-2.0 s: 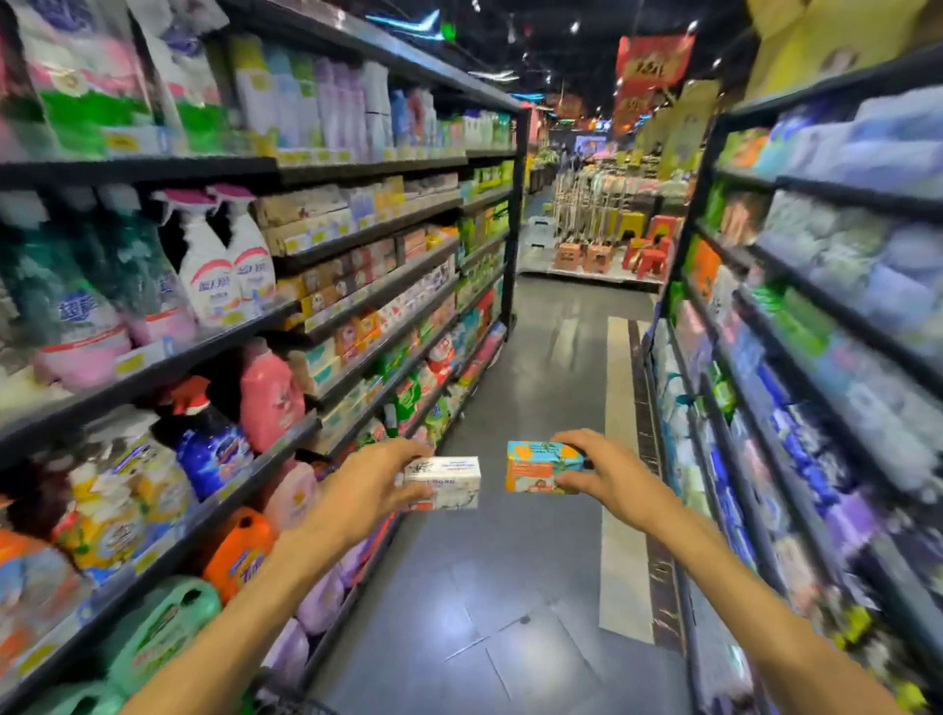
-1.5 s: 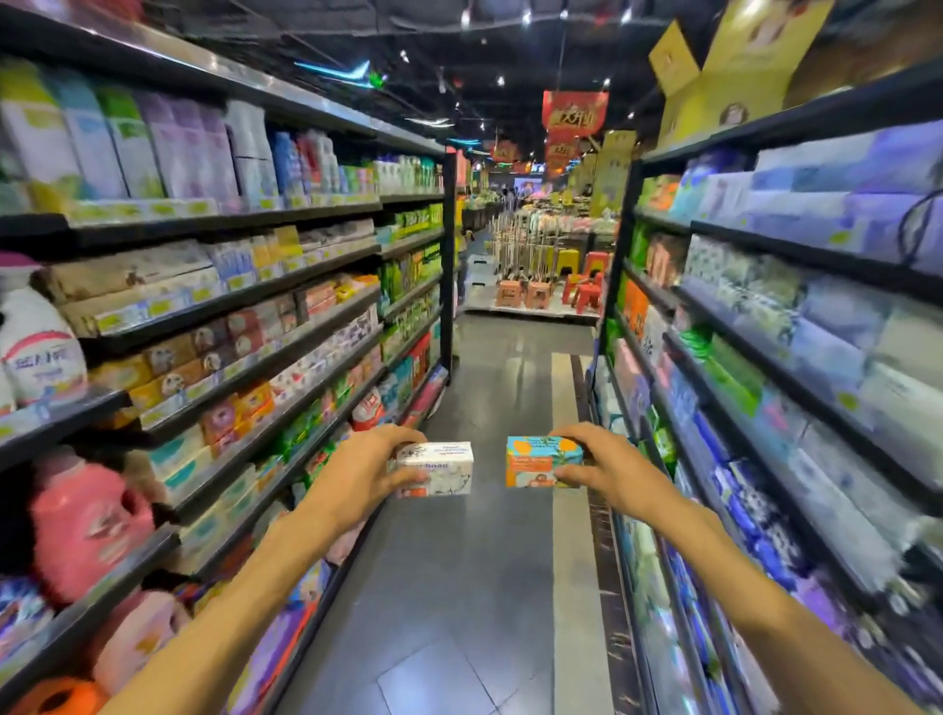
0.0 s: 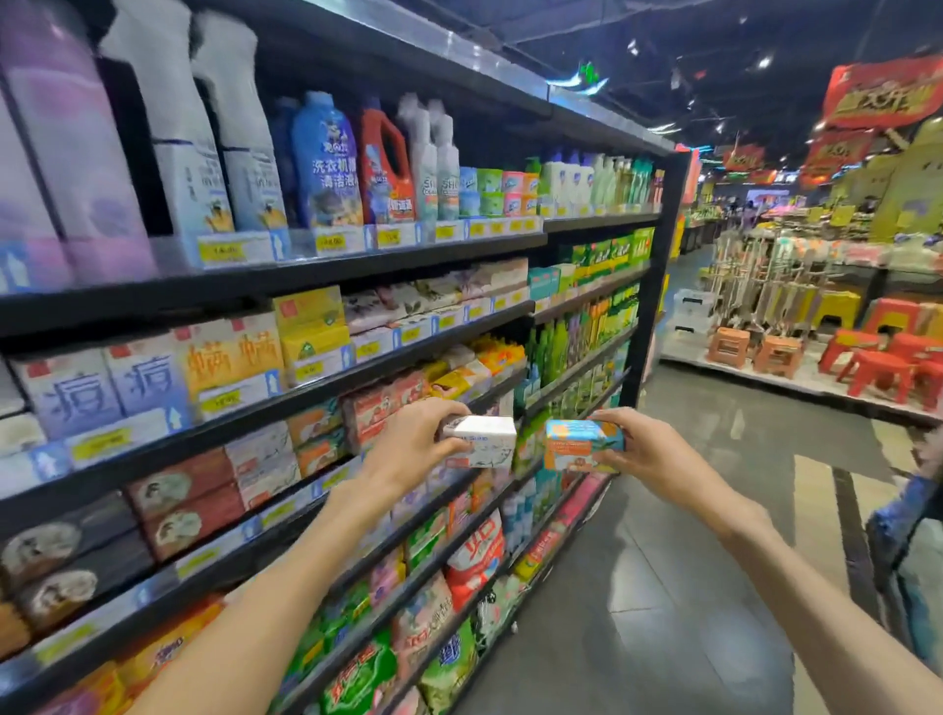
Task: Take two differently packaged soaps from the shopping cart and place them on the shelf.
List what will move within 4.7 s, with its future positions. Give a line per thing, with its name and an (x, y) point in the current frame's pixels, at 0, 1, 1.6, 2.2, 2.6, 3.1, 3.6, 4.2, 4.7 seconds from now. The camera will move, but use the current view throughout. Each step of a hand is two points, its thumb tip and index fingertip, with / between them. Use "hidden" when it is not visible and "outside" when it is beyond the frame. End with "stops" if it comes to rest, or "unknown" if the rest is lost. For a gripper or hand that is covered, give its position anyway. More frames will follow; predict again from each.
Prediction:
white soap box: (479, 442) (333, 446) (293, 464) (291, 473) (289, 474) (292, 473) (295, 469) (308, 477) hidden
orange and blue soap box: (584, 445) (393, 407) (361, 418) (346, 433) (340, 445) (338, 445) (338, 444) (358, 446) hidden
left hand: (471, 447)/(469, 415) (319, 455)/(302, 434) (275, 476)/(265, 454) (275, 492)/(265, 469) (270, 496)/(261, 471) (270, 496)/(262, 471) (273, 501)/(267, 472) outside unknown
right hand: (597, 458)/(589, 425) (398, 415)/(381, 391) (364, 428)/(349, 403) (352, 442)/(337, 418) (368, 459)/(351, 435) (365, 459)/(338, 444) (355, 462)/(335, 448) (222, 706)/(171, 694) unknown

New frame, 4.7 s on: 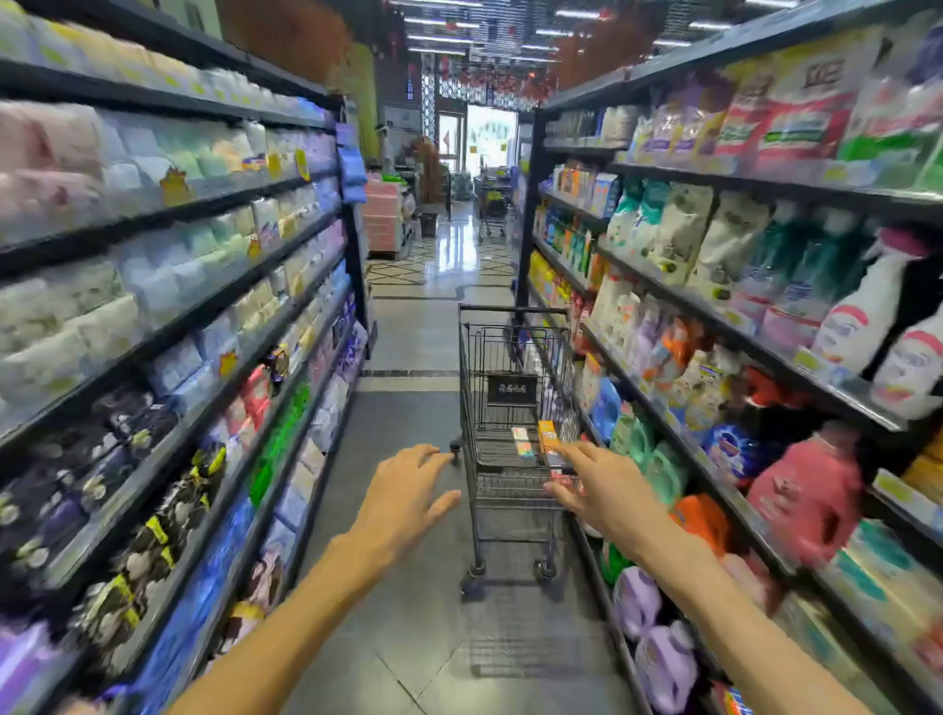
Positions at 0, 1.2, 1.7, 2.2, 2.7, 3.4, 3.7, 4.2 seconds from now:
left hand: (461, 491)/(448, 459) (404, 287)/(400, 284) (453, 269)/(456, 267) (520, 284)/(533, 285) (545, 329)/(556, 333) (517, 416)/(529, 423) (506, 430)/(517, 434) (515, 427)/(526, 430)
right hand: (547, 490)/(553, 450) (435, 291)/(441, 277) (473, 276)/(484, 266) (534, 294)/(552, 287) (554, 338)/(573, 339) (528, 421)/(539, 430) (517, 435)/(527, 442) (525, 440)/(539, 444)

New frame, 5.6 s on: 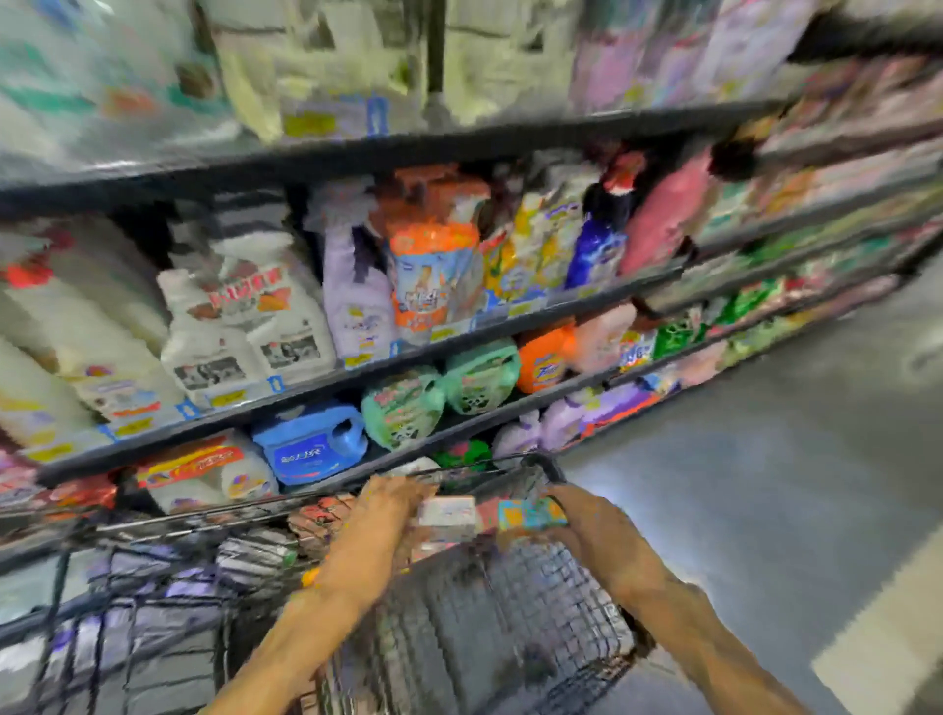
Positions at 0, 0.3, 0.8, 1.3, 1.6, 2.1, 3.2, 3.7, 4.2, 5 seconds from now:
white soap box: (445, 519) (609, 449) outside outside outside outside (941, 82) (920, 81) (903, 86) (895, 86)
orange and blue soap box: (532, 516) (722, 478) outside outside outside outside outside outside (906, 88) (901, 89)
left hand: (426, 532)/(432, 506) (601, 463)/(598, 431) outside outside outside outside (940, 86)/(934, 70) (916, 82)/(912, 65) (899, 82)/(891, 64) (886, 89)/(883, 78)
right hand: (554, 519)/(545, 498) (745, 505)/(741, 459) outside outside outside outside outside outside/(937, 57) (910, 110)/(910, 82) (906, 104)/(906, 84)

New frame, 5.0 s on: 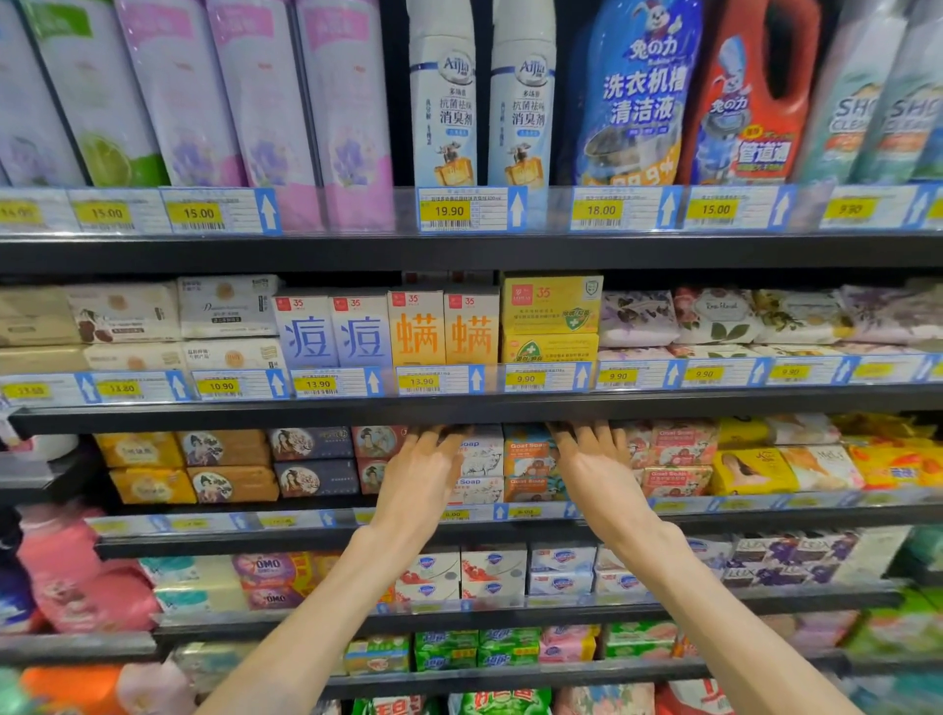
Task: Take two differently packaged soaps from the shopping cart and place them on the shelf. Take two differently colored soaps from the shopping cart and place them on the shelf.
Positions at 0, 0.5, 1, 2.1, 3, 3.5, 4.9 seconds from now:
left hand: (452, 462)/(453, 441) (455, 468)/(455, 439) (400, 532)/(395, 484) unknown
right hand: (584, 482)/(571, 448) (562, 472)/(563, 442) (514, 523)/(500, 483) unknown

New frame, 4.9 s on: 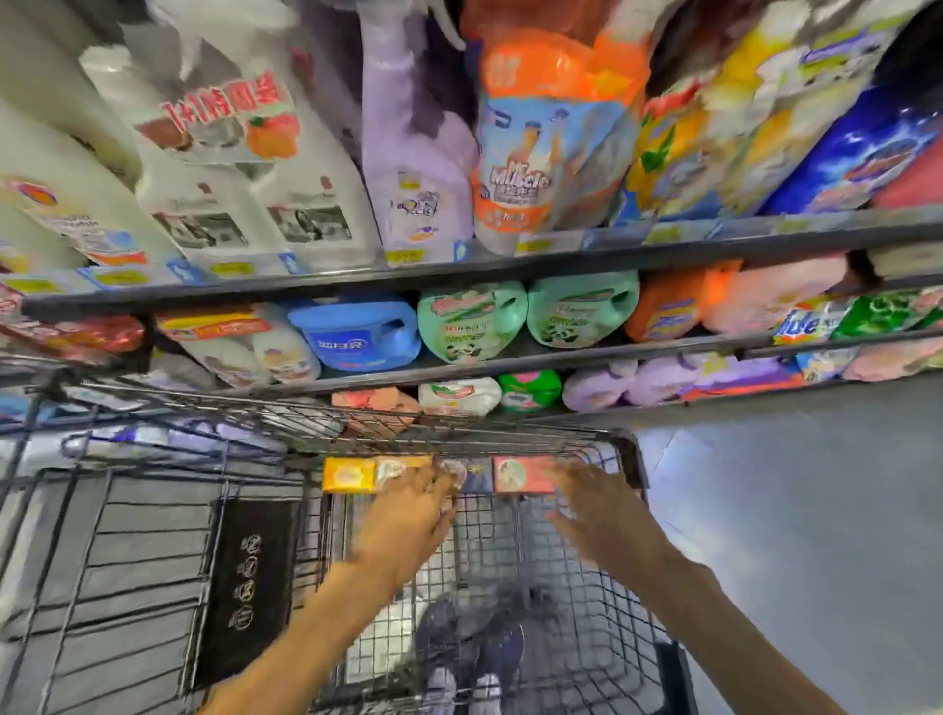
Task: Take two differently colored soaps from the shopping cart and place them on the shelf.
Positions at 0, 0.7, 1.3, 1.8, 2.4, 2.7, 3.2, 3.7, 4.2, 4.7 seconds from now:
dark blue soap box: (466, 475) (466, 475) (465, 483) (459, 498) (464, 490) (552, 480) outside hidden hidden hidden
red soap box: (525, 475) (525, 475) (522, 472) (523, 484) (556, 509) (695, 535) hidden hidden hidden hidden
left hand: (454, 506)/(454, 475) (451, 484)/(451, 460) (455, 497)/(448, 466) (449, 511)/(448, 483) (445, 513)/(446, 474) (530, 505)/(536, 444) unknown
right hand: (548, 505)/(547, 469) (545, 492)/(553, 474) (534, 472)/(543, 474) (541, 487)/(539, 464) (578, 517)/(576, 505) (725, 572)/(738, 521) unknown

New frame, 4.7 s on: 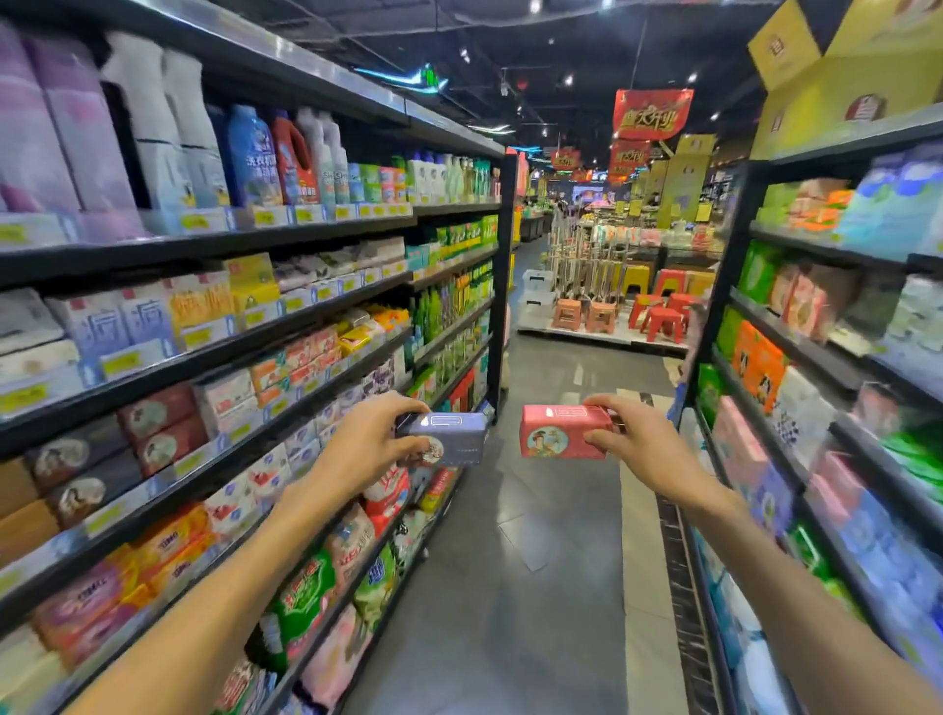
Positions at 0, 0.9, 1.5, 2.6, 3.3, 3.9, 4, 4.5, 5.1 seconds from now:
dark blue soap box: (442, 439) (206, 422) (129, 458) (113, 478) (117, 475) (119, 475) (120, 474) (115, 471) hidden
red soap box: (564, 432) (298, 373) (214, 400) (190, 420) (184, 437) (184, 438) (184, 436) (199, 424) hidden
left hand: (435, 442)/(429, 410) (198, 428)/(178, 409) (119, 463)/(88, 445) (97, 502)/(86, 477) (97, 501)/(85, 478) (102, 502)/(88, 480) (101, 500)/(88, 475) (81, 533)/(41, 518) outside
right hand: (587, 437)/(583, 406) (315, 374)/(299, 353) (229, 399)/(214, 377) (209, 419)/(193, 397) (218, 448)/(191, 433) (207, 442)/(187, 430) (202, 441)/(184, 430) (149, 492)/(108, 476) outside

